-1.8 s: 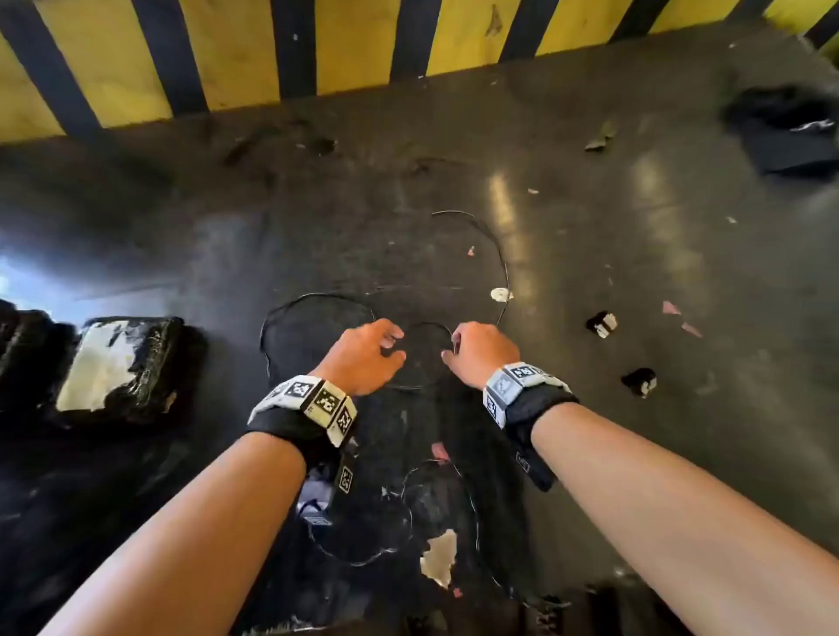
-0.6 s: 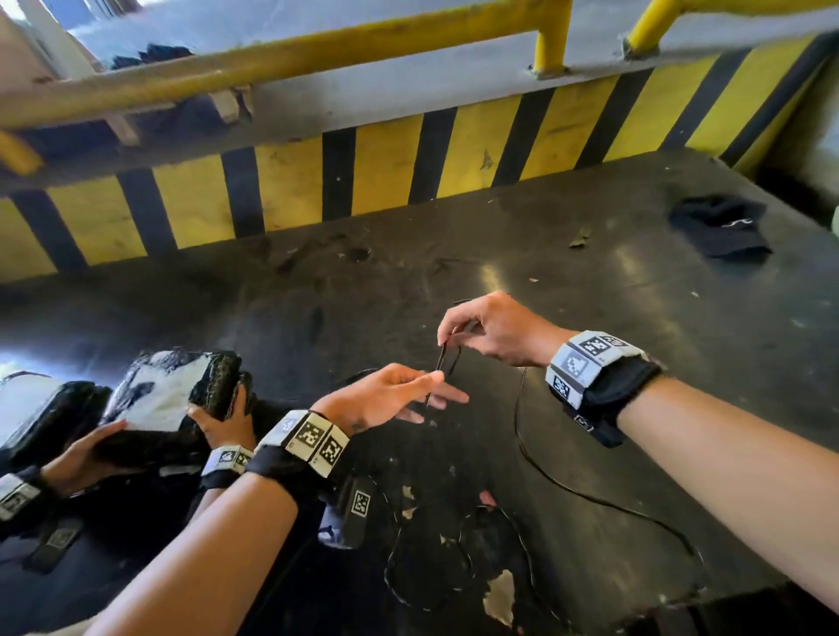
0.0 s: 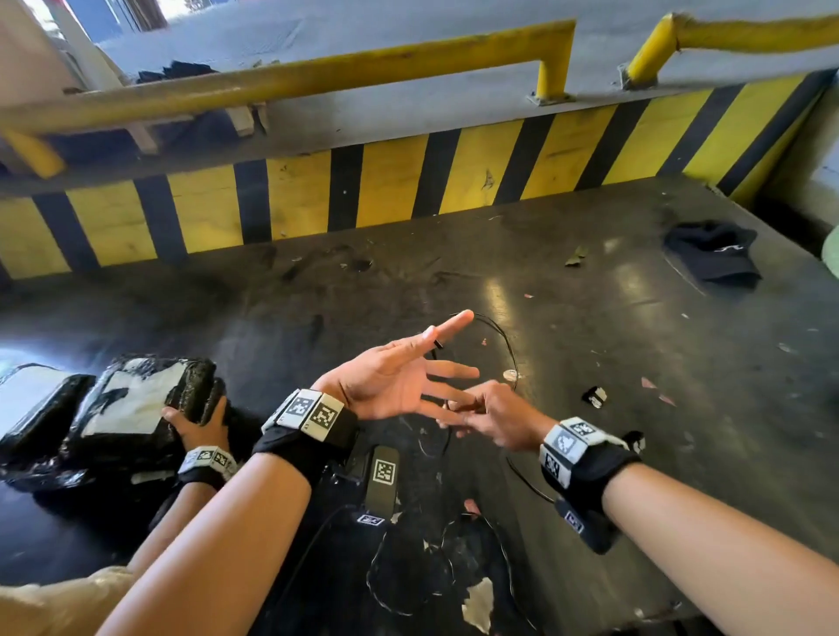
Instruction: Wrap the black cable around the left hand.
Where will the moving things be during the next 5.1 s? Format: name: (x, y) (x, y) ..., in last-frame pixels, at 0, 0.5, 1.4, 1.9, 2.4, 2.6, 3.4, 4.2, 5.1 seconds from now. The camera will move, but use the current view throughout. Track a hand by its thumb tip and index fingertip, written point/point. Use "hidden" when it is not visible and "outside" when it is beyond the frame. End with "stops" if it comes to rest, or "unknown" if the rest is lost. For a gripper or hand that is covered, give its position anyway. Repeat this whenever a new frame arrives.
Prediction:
thin black cable: (443, 393) (415, 421) (433, 436) (413, 418) (402, 398) (395, 393) (395, 448) (380, 378) (373, 406)
left hand: (441, 335)/(471, 317) (433, 341)/(450, 324) (446, 413)/(467, 404) (415, 368)/(449, 352) (399, 337)/(418, 320) (394, 345)/(410, 330) (407, 420)/(427, 415) (373, 328)/(405, 314) (367, 359)/(387, 350)
right hand: (449, 419)/(444, 423) (427, 460)/(423, 473) (439, 358)/(428, 364) (437, 407)/(433, 412) (411, 468)/(407, 479) (411, 467)/(405, 478) (413, 373)/(406, 380) (399, 435)/(396, 453) (399, 456)/(407, 470)

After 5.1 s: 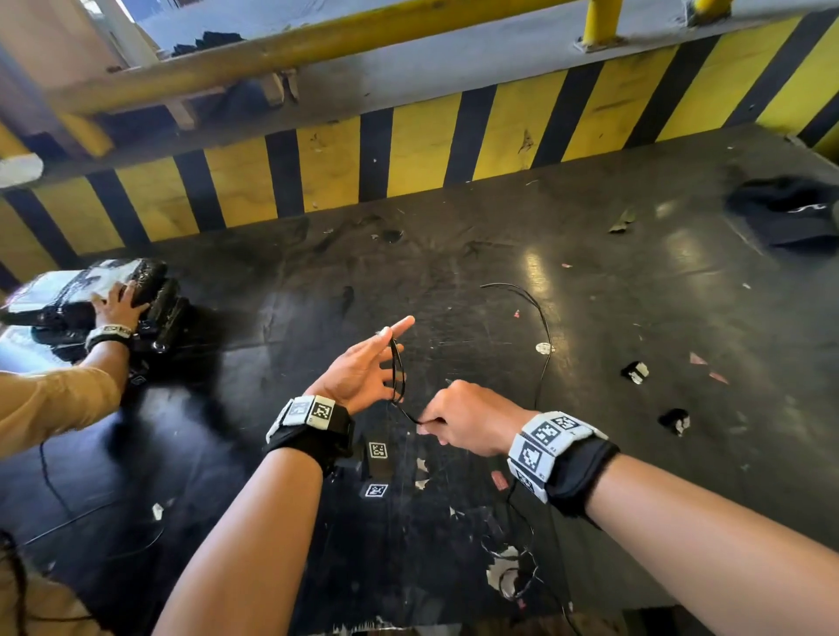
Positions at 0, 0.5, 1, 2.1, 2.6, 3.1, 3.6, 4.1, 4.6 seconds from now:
thin black cable: (397, 375) (424, 408) (425, 415) (400, 372) (407, 429) (403, 451) (382, 366) (401, 352) (398, 410)
left hand: (391, 328)/(412, 320) (427, 381)/(451, 381) (436, 381)/(459, 396) (392, 331)/(417, 327) (416, 399)/(438, 405) (408, 414)/(438, 417) (371, 325)/(406, 324) (384, 311)/(415, 302) (406, 379)/(426, 385)
right hand: (422, 425)/(430, 439) (434, 349)/(435, 350) (431, 342)/(432, 340) (412, 442)/(407, 440) (430, 379)/(419, 387) (422, 358)/(400, 361) (416, 412)/(413, 424) (421, 449)/(408, 453) (433, 428)/(434, 436)

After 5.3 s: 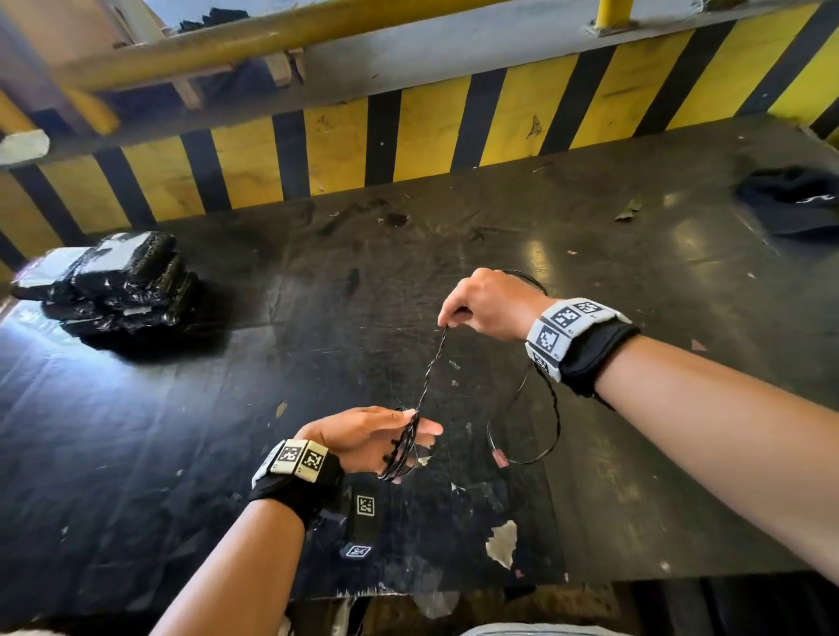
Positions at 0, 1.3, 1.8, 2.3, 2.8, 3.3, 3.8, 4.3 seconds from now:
thin black cable: (404, 443) (403, 353) (408, 413) (405, 417) (404, 417) (410, 376) (391, 364) (422, 424)
left hand: (419, 411)/(441, 427) (398, 320)/(423, 321) (418, 387)/(440, 399) (407, 383)/(431, 389) (400, 367)/(429, 387) (406, 331)/(436, 341) (388, 329)/(416, 332) (430, 385)/(455, 397)
right hand: (456, 320)/(441, 325) (433, 419)/(436, 429) (439, 346)/(428, 350) (429, 335)/(413, 339) (432, 339)/(421, 340) (428, 406)/(429, 417) (427, 418)/(424, 440) (435, 348)/(436, 346)

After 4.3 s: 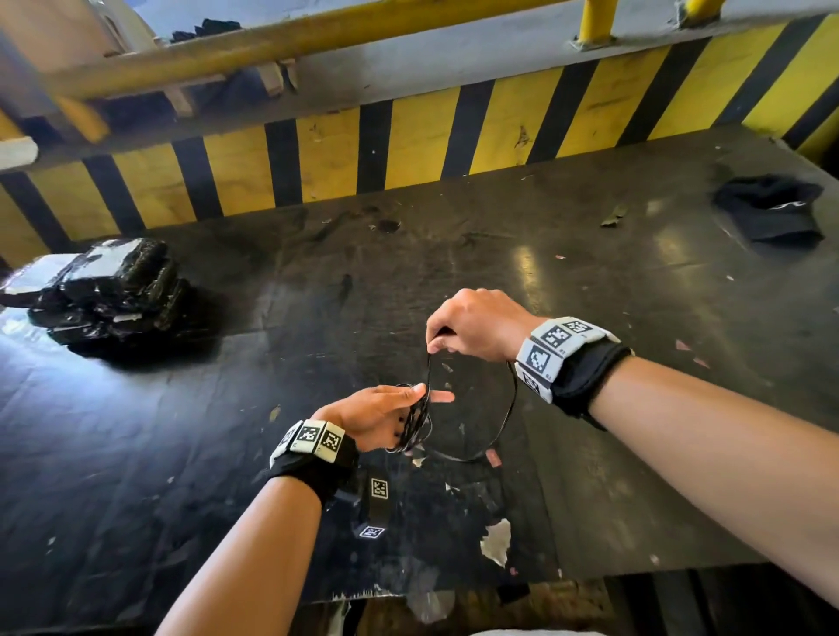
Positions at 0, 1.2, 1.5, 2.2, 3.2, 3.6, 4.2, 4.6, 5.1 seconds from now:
thin black cable: (417, 422) (384, 322) (381, 355) (404, 421) (390, 359) (395, 408) (415, 449) (405, 435) (409, 415)
left hand: (425, 384)/(449, 396) (372, 279)/(402, 273) (386, 316)/(407, 318) (411, 380)/(438, 382) (381, 319)/(411, 315) (398, 377)/(422, 384) (429, 408)/(452, 422) (422, 389)/(440, 413) (403, 376)/(395, 396)
right hand: (429, 348)/(430, 346) (412, 433)/(417, 445) (428, 375)/(419, 378) (431, 294)/(424, 309) (416, 461)/(429, 470) (441, 413)/(444, 425) (453, 355)/(454, 370) (433, 396)/(427, 394) (437, 411)/(419, 394)

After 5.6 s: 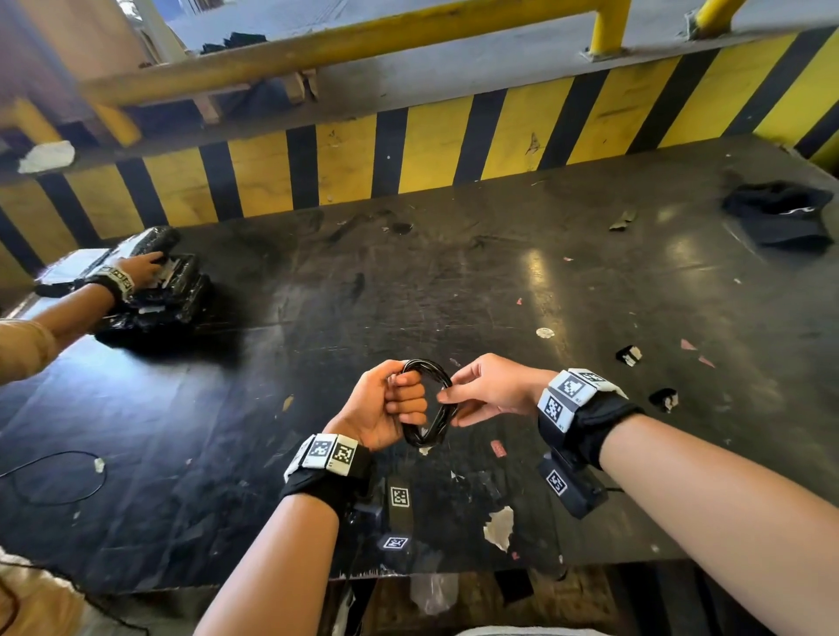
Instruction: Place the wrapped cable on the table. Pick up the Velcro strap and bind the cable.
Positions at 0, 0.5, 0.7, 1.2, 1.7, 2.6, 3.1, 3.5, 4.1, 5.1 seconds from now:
thin black cable: (427, 403) (472, 405) (486, 410) (561, 403) (639, 389) (654, 400) (649, 404) (646, 406) (631, 398) (621, 396)
left hand: (411, 365)/(398, 385) (453, 361)/(452, 390) (468, 371)/(470, 397) (549, 366)/(551, 388) (635, 348)/(621, 369) (648, 359)/(647, 380) (643, 363)/(641, 386) (639, 364)/(637, 387) (622, 357)/(610, 378) (617, 357)/(605, 378)
right hand: (439, 399)/(442, 404) (482, 395)/(485, 401) (499, 400)/(503, 408) (576, 395)/(577, 401) (651, 389)/(648, 391) (684, 394)/(680, 404) (669, 396)/(656, 395) (664, 402)/(649, 399) (658, 378)/(634, 373) (640, 356)/(635, 381)

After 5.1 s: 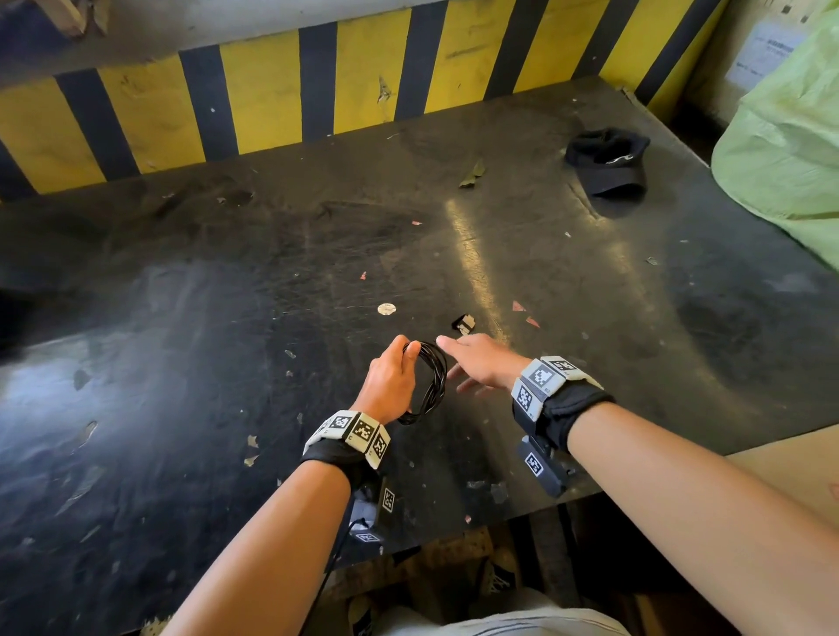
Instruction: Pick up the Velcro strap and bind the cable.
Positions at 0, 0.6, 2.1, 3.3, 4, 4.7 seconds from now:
thin black cable: (423, 382) (429, 362) (437, 381) (440, 397) (458, 390) (498, 385)
black and white Velcro strap: (463, 324) (464, 323) (456, 351) (444, 378) (466, 366) (514, 365)
left hand: (417, 341)/(410, 364) (424, 327)/(416, 347) (440, 341)/(432, 360) (436, 354)/(432, 373) (449, 349)/(446, 366) (488, 361)/(485, 369)
right hand: (439, 337)/(443, 360) (483, 326)/(464, 319) (454, 337)/(455, 347) (444, 373)/(440, 371) (459, 384)/(455, 371) (504, 371)/(506, 366)

